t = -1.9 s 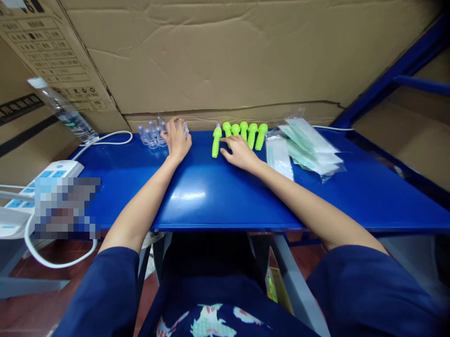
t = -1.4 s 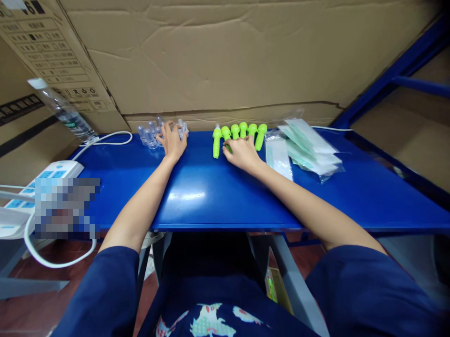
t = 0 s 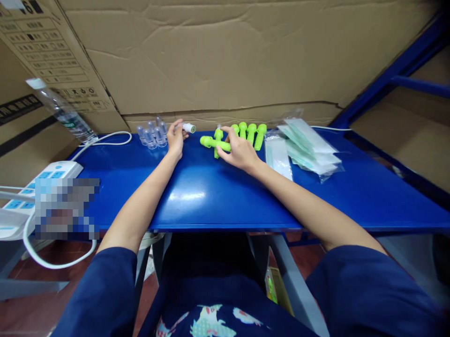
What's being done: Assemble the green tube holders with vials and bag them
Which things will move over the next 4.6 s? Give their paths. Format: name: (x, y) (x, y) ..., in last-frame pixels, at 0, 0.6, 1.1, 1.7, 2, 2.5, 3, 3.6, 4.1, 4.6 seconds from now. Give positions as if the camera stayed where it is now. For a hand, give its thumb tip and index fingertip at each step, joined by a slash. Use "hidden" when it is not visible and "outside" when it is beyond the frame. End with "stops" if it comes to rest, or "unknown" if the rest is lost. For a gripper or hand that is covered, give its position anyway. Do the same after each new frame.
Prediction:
green tube holder: (214, 143) (212, 138) (212, 136) (210, 137) (212, 138) (213, 151) (211, 152) (208, 149) (207, 144) (207, 143)
small white spray nozzle: (188, 128) (191, 130) (188, 129) (192, 124) (196, 123) (205, 123) (205, 124) stops
left hand: (181, 121)/(183, 119) (188, 124)/(188, 122) (196, 124)/(190, 126) (198, 124)/(194, 118) (200, 124)/(202, 120) (203, 128)/(206, 129) (203, 130)/(205, 131) (203, 135)/(203, 133) (205, 138)/(208, 132) (205, 134)/(207, 133)
right hand: (219, 147)/(219, 129) (218, 144)/(217, 130) (220, 144)/(219, 134) (217, 140)/(218, 149) (211, 139)/(220, 145) (204, 157)/(216, 160) (203, 161)/(212, 154) (203, 154)/(207, 151) (204, 142)/(208, 141) (262, 162)/(263, 157)

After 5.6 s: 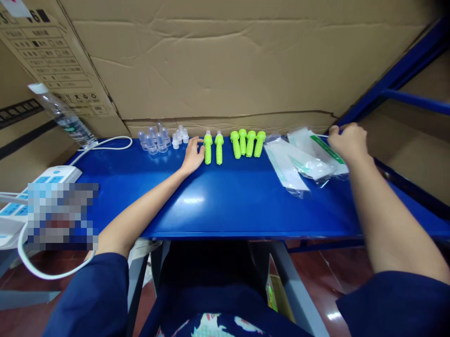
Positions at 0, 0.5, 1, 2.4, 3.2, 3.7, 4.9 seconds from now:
green tube holder: (236, 144) (236, 144) (234, 149) (229, 148) (225, 153) (225, 155) (234, 149)
small white spray nozzle: hidden hidden hidden (200, 133) (200, 139) (202, 142) (229, 134)
left hand: (203, 146)/(205, 143) (196, 146)/(199, 135) (183, 133)/(185, 127) (198, 123)/(198, 128) (202, 124)/(191, 136) (207, 132)/(198, 145) (200, 135)/(201, 141)

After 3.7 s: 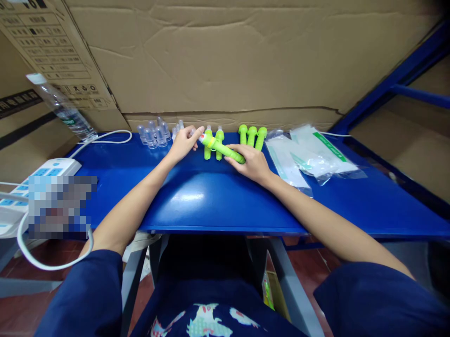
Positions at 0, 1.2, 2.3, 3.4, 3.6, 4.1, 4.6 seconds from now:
green tube holder: (224, 150) (234, 145) (225, 144) stops
green tube holder: (243, 137) (243, 137) (243, 137) (241, 147) stops
small white spray nozzle: (201, 137) (229, 129) (222, 127) stops
left hand: (206, 126)/(198, 140) (200, 130)/(201, 136) (194, 141)/(198, 138) (181, 137)/(183, 131) (186, 141)/(188, 134) (189, 144)/(190, 135) (190, 146)/(191, 133)
right hand: (226, 157)/(224, 148) (233, 151)/(240, 153) (233, 141)/(236, 143) (246, 158)/(246, 160) (248, 162)/(249, 165) (244, 163)/(249, 166) (234, 157)/(247, 165)

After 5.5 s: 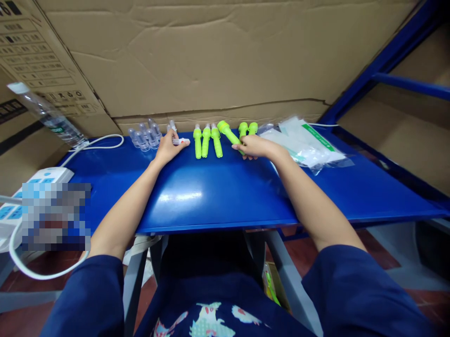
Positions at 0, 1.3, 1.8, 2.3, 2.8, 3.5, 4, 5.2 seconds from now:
green tube holder: (231, 136) (218, 142) (218, 141) (217, 146) (218, 145) (216, 147) (215, 138) (232, 134)
small white spray nozzle: (180, 141) (192, 139) (189, 136) (195, 144) (192, 145) (192, 146) (188, 141) (226, 117)
left hand: (188, 142)/(178, 139) (186, 126)/(189, 137) (182, 120)/(185, 135) (199, 133)/(195, 143) (208, 151)/(205, 141) (209, 155)/(206, 141) (205, 143)/(203, 132) (179, 135)/(178, 129)
right hand: (232, 147)/(238, 156) (228, 150)/(229, 146) (228, 149)/(229, 145) (227, 152)/(229, 146) (227, 153)/(229, 147) (226, 153)/(228, 146) (228, 141)/(228, 136) (231, 136)/(234, 143)

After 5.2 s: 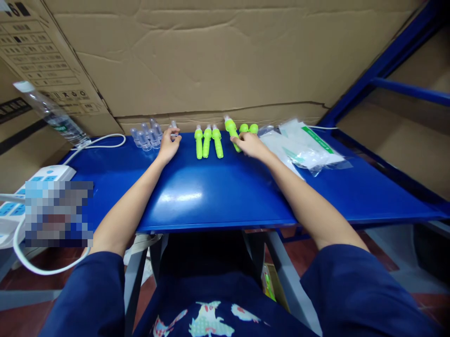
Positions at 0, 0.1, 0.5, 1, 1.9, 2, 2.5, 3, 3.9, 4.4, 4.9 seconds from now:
green tube holder: (233, 135) (232, 136) (227, 141) stops
green tube holder: (244, 130) (244, 130) (244, 130) (243, 134) (240, 146) (240, 147) (240, 146) (243, 145) (220, 138) (216, 141) (213, 135)
small white spray nozzle: (227, 118) (226, 120) (222, 126) stops
small white spray nozzle: hidden hidden hidden hidden (181, 138) (181, 139) (185, 142) (189, 143) (197, 137) (196, 141) (193, 128)
left hand: (180, 135)/(180, 130) (179, 136)/(179, 130) (179, 143)/(178, 131) (180, 140)/(178, 129) (183, 144)/(185, 129) (182, 144)/(185, 126) (186, 142)/(186, 137) (185, 138)/(186, 143) (192, 129)/(194, 136) (196, 132)/(197, 140) (189, 121)/(196, 125)
right hand: (232, 137)/(234, 144) (230, 139)/(235, 146) (226, 144)/(233, 147) (243, 136)/(242, 133) (238, 150)/(244, 138) (236, 150)/(244, 142) (233, 151)/(243, 151) (240, 149)/(246, 148) (229, 141)/(224, 134) (226, 146)/(222, 138) (224, 141)/(219, 137)

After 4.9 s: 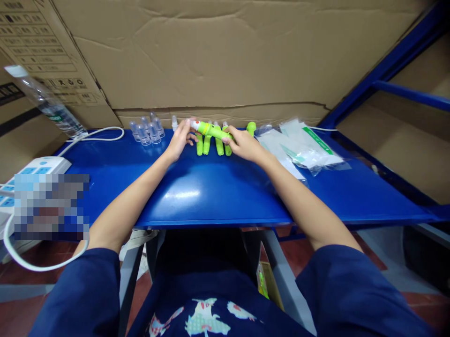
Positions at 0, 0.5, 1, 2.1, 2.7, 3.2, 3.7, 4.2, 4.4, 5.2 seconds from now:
green tube holder: (214, 132) (217, 134) (226, 117) (236, 140) stops
small white spray nozzle: (194, 124) (194, 128) (213, 91) (235, 123) stops
small white spray nozzle: (174, 123) (174, 123) (174, 123) (174, 123) (174, 123) (174, 123) (176, 122) (178, 122) (182, 127) (183, 136)
left hand: (190, 116)/(197, 121) (198, 126)/(200, 128) (197, 133)/(193, 114) (157, 127)/(158, 124) (173, 133)/(173, 131) (167, 131)/(168, 124) (181, 125)/(180, 113) (177, 126)/(176, 117) (182, 130)/(181, 120) (186, 143)/(183, 123)
right hand: (224, 138)/(220, 134) (226, 138)/(222, 136) (227, 127)/(225, 124) (235, 137)/(241, 143) (246, 140)/(255, 138) (245, 143)/(253, 139) (248, 143)/(252, 140) (246, 144)/(253, 139) (245, 144)/(253, 139) (248, 142)/(250, 144)

